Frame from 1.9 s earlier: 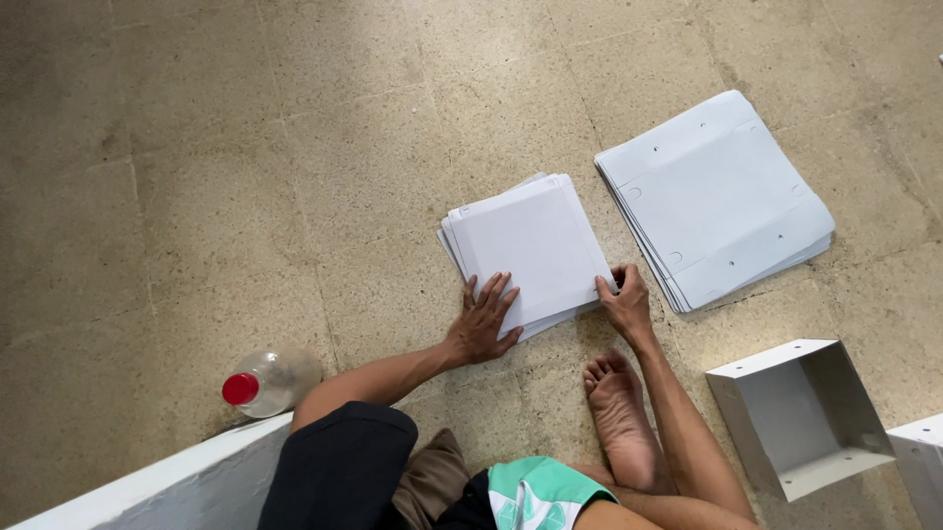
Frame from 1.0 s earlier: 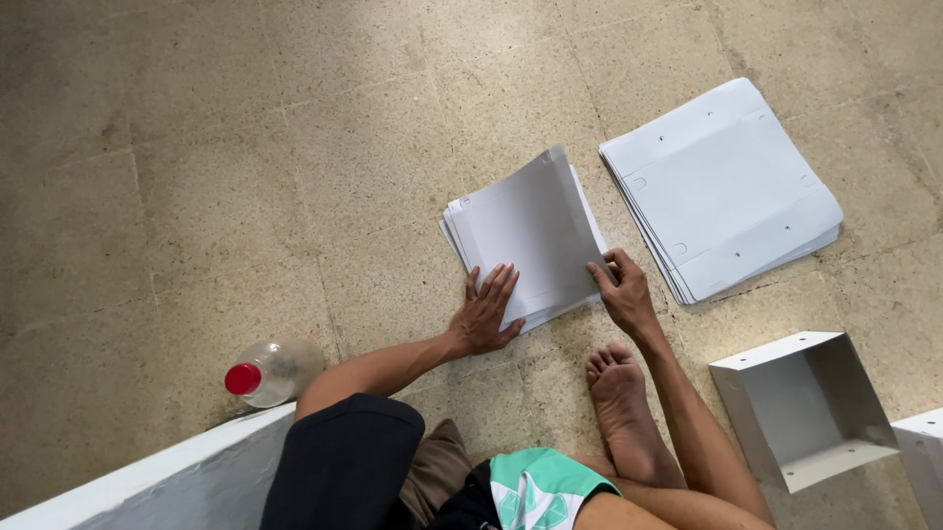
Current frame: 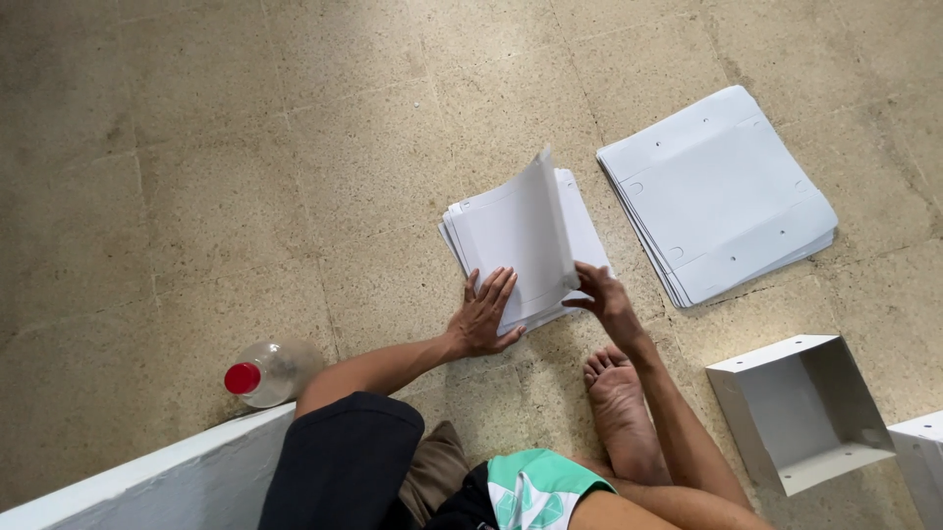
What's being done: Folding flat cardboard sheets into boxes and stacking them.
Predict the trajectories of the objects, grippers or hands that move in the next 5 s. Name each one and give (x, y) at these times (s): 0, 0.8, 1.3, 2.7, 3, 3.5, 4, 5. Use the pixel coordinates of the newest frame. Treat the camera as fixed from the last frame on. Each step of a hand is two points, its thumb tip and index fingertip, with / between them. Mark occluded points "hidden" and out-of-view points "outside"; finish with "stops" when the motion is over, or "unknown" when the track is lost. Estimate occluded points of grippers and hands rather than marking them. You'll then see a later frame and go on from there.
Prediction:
small white-and-grey cardboard lid sheet: (522, 243) (562, 206) (673, 204) (867, 409) (897, 449) outside outside outside
deep open cardboard box: (797, 414) (797, 414) (797, 414) (797, 414) (797, 414) (797, 414) (797, 414) (742, 335)
left hand: (522, 326)/(515, 275) (523, 323)/(504, 271) (520, 321)/(510, 273) outside outside unknown
right hand: (608, 266)/(566, 261) (597, 271)/(584, 268) (697, 283)/(679, 279) (859, 498)/(837, 524) outside outside outside outside

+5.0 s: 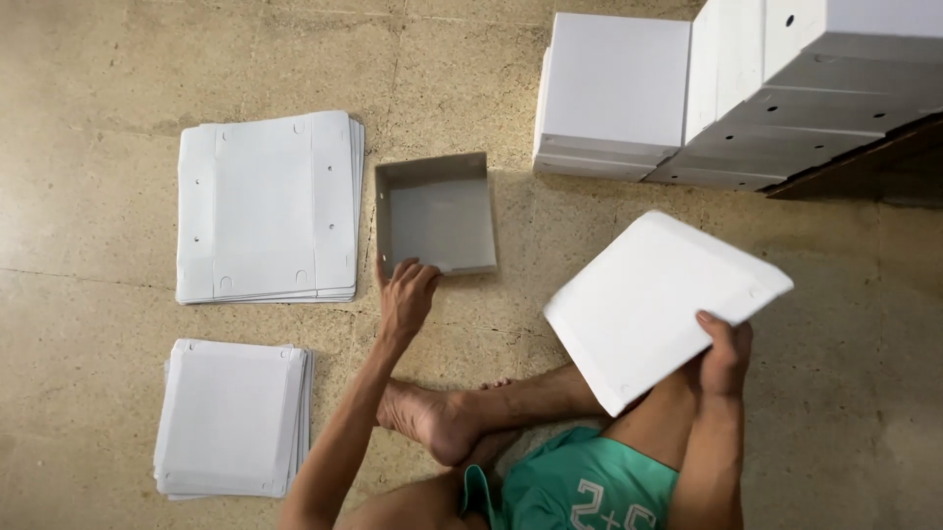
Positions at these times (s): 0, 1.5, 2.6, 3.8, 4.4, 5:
small white-and-grey cardboard lid sheet: (663, 306) (495, 293) (500, 296) stops
deep open cardboard box: (435, 216) (468, 139) stops
left hand: (439, 276)/(439, 274) (433, 195)/(422, 173) (566, 237)/(565, 234) (557, 256)/(557, 251) stops
right hand: (699, 305)/(717, 301) (429, 276)/(438, 298) (577, 257)/(572, 259) (568, 250)/(563, 252) stops

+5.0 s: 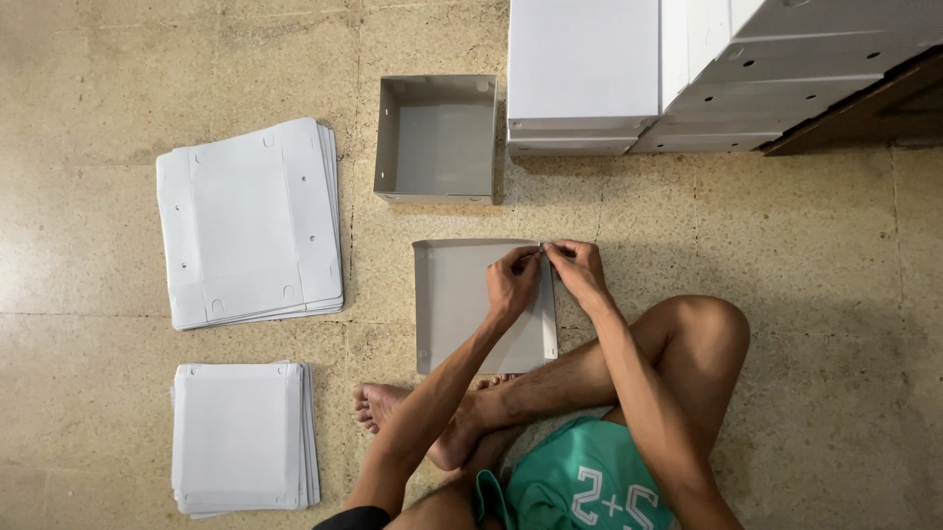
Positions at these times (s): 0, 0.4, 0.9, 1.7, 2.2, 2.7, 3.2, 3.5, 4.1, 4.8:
small white-and-grey cardboard lid sheet: (485, 305) (483, 303) (483, 303) (483, 303) (485, 305) (481, 298) (480, 302) (479, 293) (473, 289) (461, 273)
left hand: (539, 259)/(540, 251) (539, 259)/(542, 248) (535, 261)/(541, 246) (524, 267)/(515, 242) (521, 268)/(510, 241) (526, 296)/(519, 272) (544, 368)/(530, 333) (551, 365)/(530, 338) (534, 356)/(532, 344) (520, 330)/(515, 333)
right hand: (546, 247)/(541, 253) (549, 245)/(545, 254) (555, 253)/(547, 248) (538, 246)/(545, 253) (539, 242)/(542, 253) (534, 235)/(542, 245) (551, 328)/(559, 333) (546, 327)/(555, 335) (538, 322)/(544, 335) (525, 324)/(524, 335)

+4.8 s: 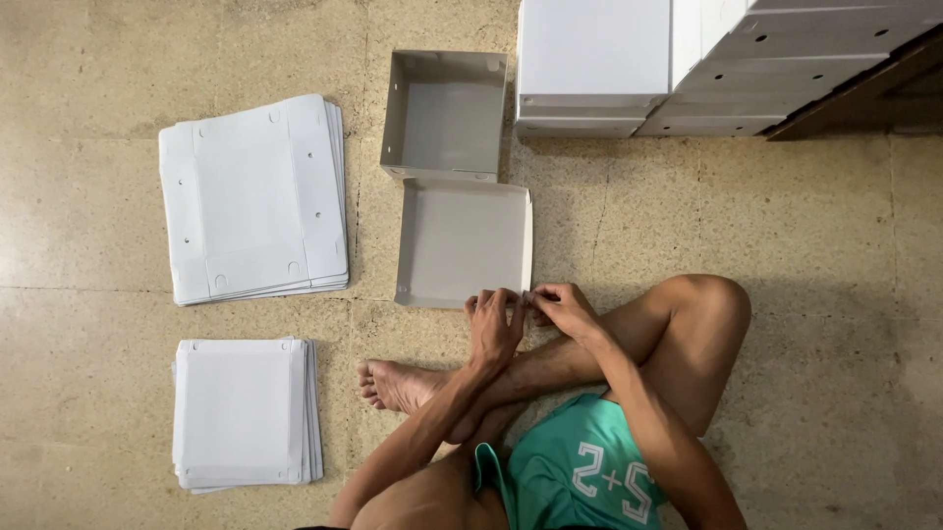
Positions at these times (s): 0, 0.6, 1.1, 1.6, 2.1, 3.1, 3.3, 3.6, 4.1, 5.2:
left hand: (522, 301)/(516, 304) (512, 294)/(508, 291) (509, 293)/(510, 290) (513, 294)/(514, 291) (514, 295)/(518, 292) (526, 298)/(525, 287) (527, 295)/(527, 286) (523, 293)/(525, 288) (516, 294)/(523, 286) (515, 285)/(517, 281)
right hand: (527, 296)/(525, 307) (523, 288)/(522, 298) (522, 288)/(519, 293) (524, 286)/(523, 295) (523, 284)/(520, 293) (539, 293)/(541, 303) (540, 293)/(546, 303) (532, 293)/(539, 304) stops

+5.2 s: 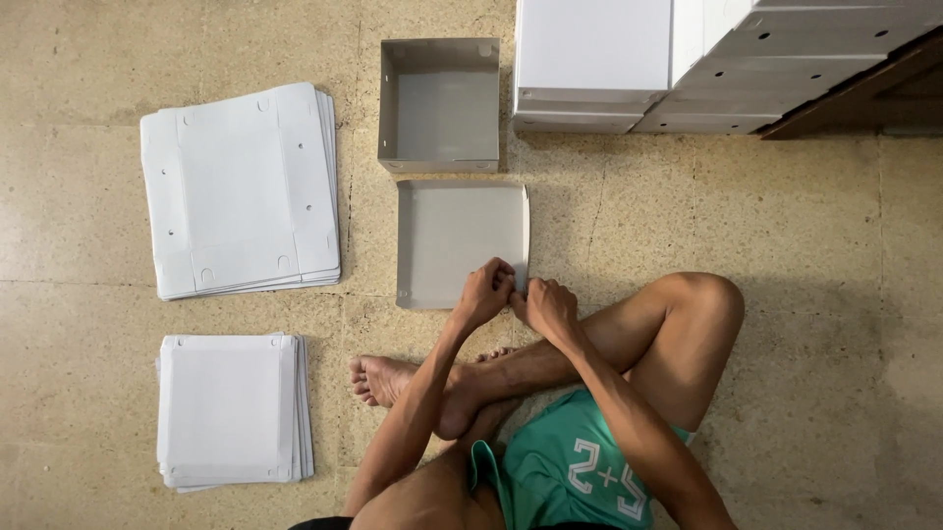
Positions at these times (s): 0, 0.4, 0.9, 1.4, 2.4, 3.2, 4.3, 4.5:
small white-and-grey cardboard lid sheet: (463, 244) (463, 245) (472, 240) (474, 253) (469, 251) (472, 253) (488, 243) (469, 250)
left hand: (510, 282)/(512, 277) (509, 282)/(511, 277) (514, 287)/(515, 283) (510, 256)/(508, 218) (511, 260)/(507, 215) (515, 255)/(509, 215) (510, 266)/(512, 253) (511, 265)/(496, 237)
right hand: (524, 295)/(535, 306) (522, 291)/(537, 302) (523, 299)/(535, 313) (519, 245)/(539, 215) (506, 243)/(526, 213) (528, 204)/(530, 194) (536, 318)/(546, 327) (533, 289)/(543, 304)

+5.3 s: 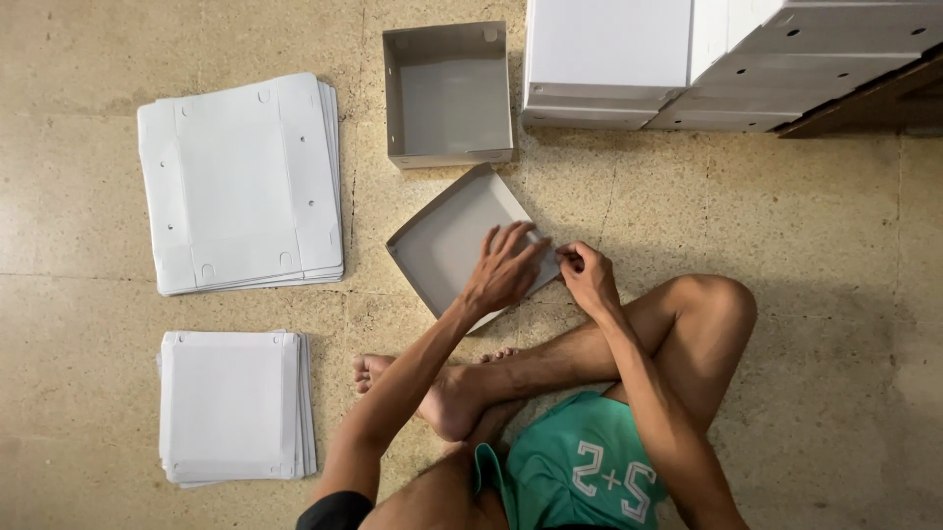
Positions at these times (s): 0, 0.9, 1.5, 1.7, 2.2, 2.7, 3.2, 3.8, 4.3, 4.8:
small white-and-grey cardboard lid sheet: (474, 249) (472, 252) (479, 272) (479, 271) (465, 271) (459, 263) (467, 249) (467, 227) stops
left hand: (536, 272)/(548, 240) (531, 266)/(541, 248) (523, 260)/(533, 239) (520, 230)/(534, 192) (521, 220)/(523, 216) (529, 223)/(529, 216) (520, 327)/(513, 315) (513, 286)/(509, 295) (508, 285)/(509, 282) (509, 286)/(509, 285)
right hand: (562, 257)/(558, 255) (545, 287)/(542, 281) (541, 254)/(535, 228) (541, 253)/(535, 227) (549, 278)/(560, 276) (520, 293)/(522, 295) (532, 276)/(532, 278) (524, 286)/(526, 298) (521, 280)/(519, 289) (520, 278)/(518, 288)

